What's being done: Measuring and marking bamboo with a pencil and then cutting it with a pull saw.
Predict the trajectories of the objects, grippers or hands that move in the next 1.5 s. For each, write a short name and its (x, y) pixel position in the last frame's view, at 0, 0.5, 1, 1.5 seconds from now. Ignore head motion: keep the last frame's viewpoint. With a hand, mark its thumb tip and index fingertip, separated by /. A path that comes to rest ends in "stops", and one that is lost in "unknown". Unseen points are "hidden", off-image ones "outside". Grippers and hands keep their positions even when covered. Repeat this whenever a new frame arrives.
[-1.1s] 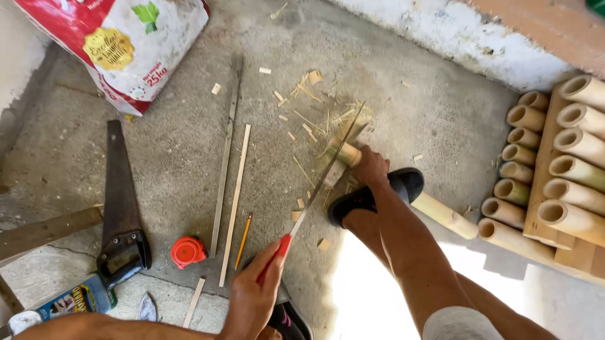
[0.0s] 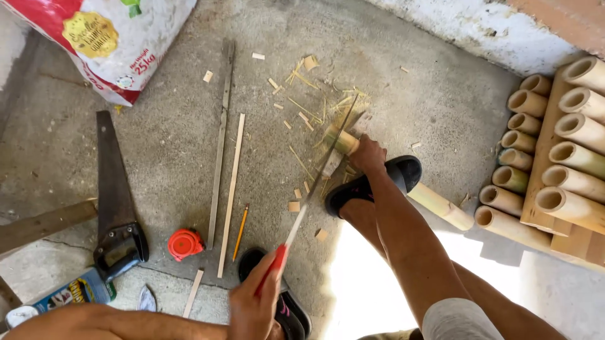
pull saw with red handle: (304, 205) (265, 206) (264, 243) (300, 235)
left hand: (274, 273)/(271, 255) (237, 278)/(233, 259) (246, 323)/(238, 290) (279, 292)/(272, 268)
right hand: (352, 159)/(360, 146) (348, 152)/(358, 136) (403, 122)/(403, 118) (406, 181)/(405, 164)

